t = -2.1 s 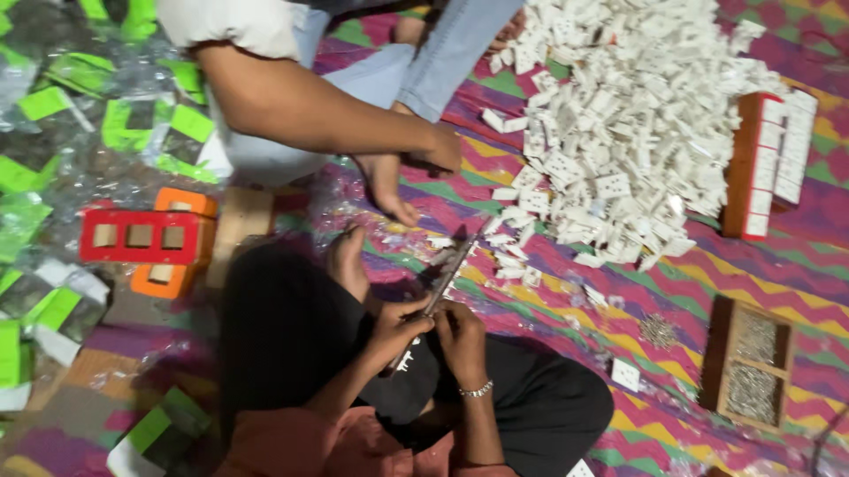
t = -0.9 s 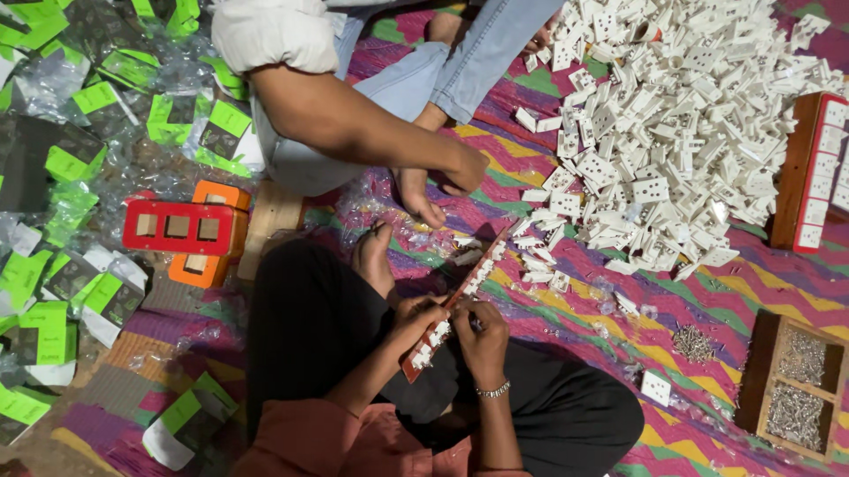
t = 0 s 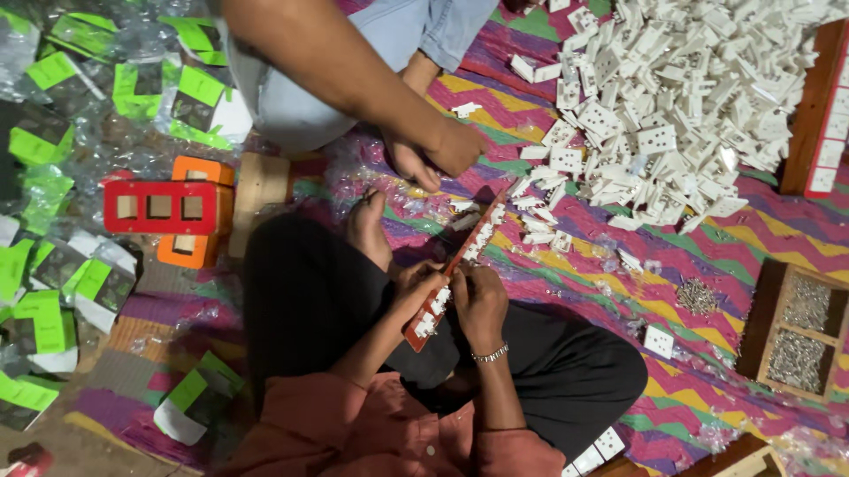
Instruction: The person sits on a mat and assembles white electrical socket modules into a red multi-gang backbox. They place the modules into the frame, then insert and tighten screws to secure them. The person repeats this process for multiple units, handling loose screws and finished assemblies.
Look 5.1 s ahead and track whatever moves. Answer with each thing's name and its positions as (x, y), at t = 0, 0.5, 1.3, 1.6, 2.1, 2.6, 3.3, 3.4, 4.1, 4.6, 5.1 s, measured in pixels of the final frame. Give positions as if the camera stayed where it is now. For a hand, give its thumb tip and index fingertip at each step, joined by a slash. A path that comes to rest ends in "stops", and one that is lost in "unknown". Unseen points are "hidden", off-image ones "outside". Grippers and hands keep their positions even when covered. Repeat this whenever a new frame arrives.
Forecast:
red panel with white socket modules: (460, 265) (461, 262) (454, 263) (463, 248) (478, 246) (474, 247) (483, 243) (484, 245) (484, 246) (462, 253) (476, 277)
left hand: (451, 271)/(451, 266) (446, 273)/(448, 260) (441, 273)/(447, 263) (442, 271)/(449, 262) (446, 277)/(456, 267) (451, 278)/(459, 272) (456, 280)/(458, 256) (456, 281)/(458, 256) (455, 280)/(461, 273) (441, 279)/(449, 275) (445, 297)/(450, 288)
right hand: (457, 271)/(462, 269) (457, 279)/(455, 277) (505, 267)/(506, 258) (513, 267)/(504, 269) (486, 271)/(482, 257) (485, 271)/(481, 256) (468, 269)/(482, 255) (465, 271)/(484, 255) (484, 270)/(485, 261) (645, 303)/(645, 298) (672, 292)/(678, 285)

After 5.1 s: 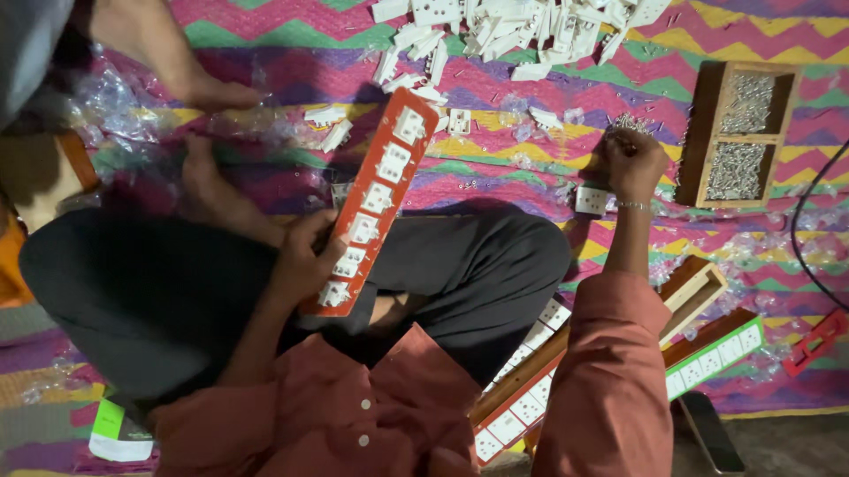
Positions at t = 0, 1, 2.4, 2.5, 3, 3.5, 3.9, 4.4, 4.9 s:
red panel with white socket modules: (375, 201) (391, 200) (424, 225) (422, 225) (422, 216) (428, 225) (422, 224) (406, 214) (381, 212)
left hand: (345, 238)/(350, 224) (360, 244)/(370, 223) (366, 278)/(378, 233) (363, 278)/(374, 234) (364, 271)/(376, 267) (361, 276)/(371, 266) (359, 272)/(368, 270) (365, 260)/(369, 247) (345, 257)/(353, 249)
right hand: (611, 138)/(617, 127) (606, 131)/(607, 129) (417, 231)/(402, 229) (417, 233)/(402, 230) (419, 231)/(410, 226) (410, 241)/(404, 234) (411, 233)/(392, 232) (432, 207)/(403, 204) (435, 213)/(416, 216)

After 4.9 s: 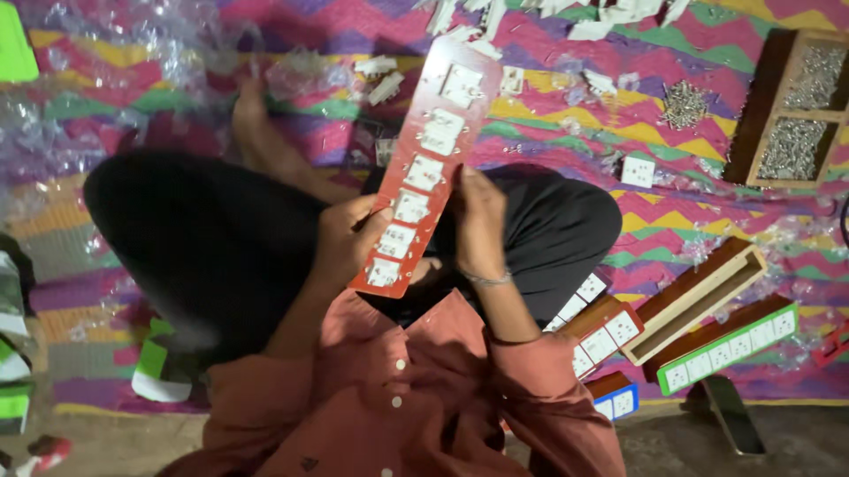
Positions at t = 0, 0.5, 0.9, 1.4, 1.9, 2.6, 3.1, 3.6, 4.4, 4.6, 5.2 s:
red panel with white socket modules: (424, 168) (410, 187) (408, 180) (412, 179) (420, 172) (386, 163) (385, 164) (387, 164) (390, 158) stops
left hand: (386, 214)/(393, 207) (387, 210)/(392, 210) (388, 202)/(391, 198) (390, 202)/(393, 195) (400, 199)/(401, 194) (385, 198)/(386, 183) stops
right hand: (481, 172)/(460, 175) (710, 126)/(712, 121) (694, 114)/(701, 106) (692, 108)/(695, 107) (618, 121)/(614, 114) (393, 189)/(384, 175) (393, 187)/(387, 175) (393, 184)/(389, 174) (386, 173)/(397, 172) (391, 170)/(397, 172) (392, 183)/(393, 177)

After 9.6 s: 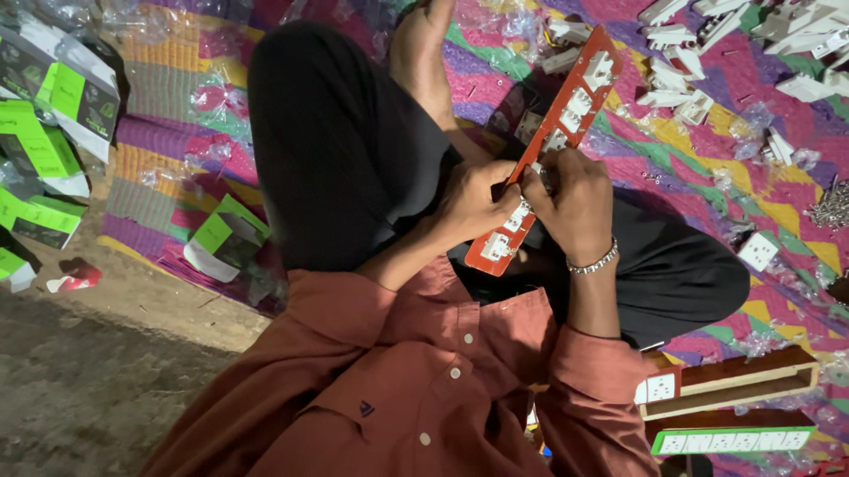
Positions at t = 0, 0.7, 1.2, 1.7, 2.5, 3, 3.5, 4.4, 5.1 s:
red panel with white socket modules: (545, 151) (545, 152) (553, 149) (549, 115) stops
left hand: (516, 185)/(526, 168) (517, 185)/(528, 169) (519, 181)/(530, 167) (514, 182)/(519, 139) (523, 182)/(524, 135) (520, 179)/(519, 133) (517, 181)/(511, 128) (514, 182)/(504, 129) (516, 180)/(504, 128)
right hand: (530, 172)/(548, 167) (529, 175)/(545, 170) (585, 155)/(583, 171) (556, 180)/(577, 156) (546, 169)/(557, 169) (546, 176)/(552, 168) (551, 162)/(557, 185) (541, 178)/(550, 167) (550, 166)/(553, 178)

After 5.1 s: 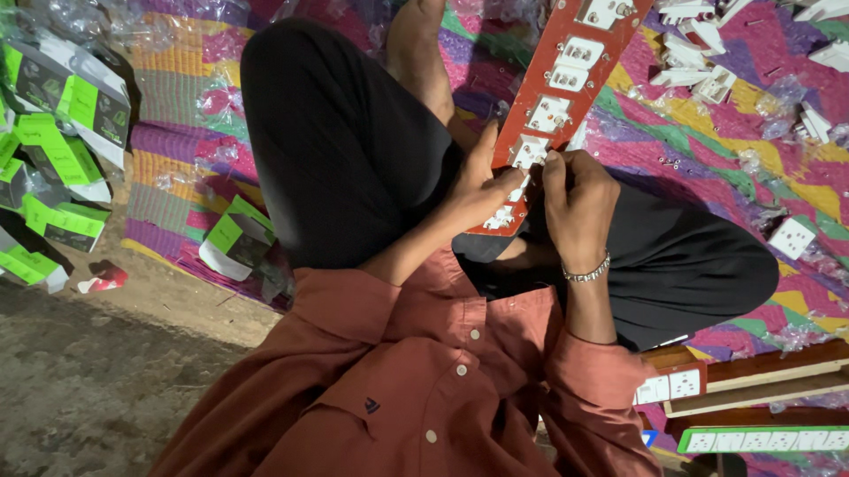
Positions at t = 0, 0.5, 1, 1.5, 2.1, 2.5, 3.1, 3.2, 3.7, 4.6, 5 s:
left hand: (521, 171)/(507, 117) (519, 170)/(513, 121) (520, 172)/(511, 122) (521, 170)/(517, 120) (521, 169)/(518, 121) (520, 171)/(513, 119) (521, 171)/(520, 123) stops
right hand: (554, 155)/(558, 168) (553, 169)/(559, 162) (556, 150)/(560, 176) (549, 159)/(557, 162) (558, 151)/(562, 172) (550, 159)/(557, 160) (554, 151)/(557, 169) (555, 152)/(558, 165) (550, 162)/(558, 157) (554, 154)/(551, 142) (548, 156)/(548, 146)

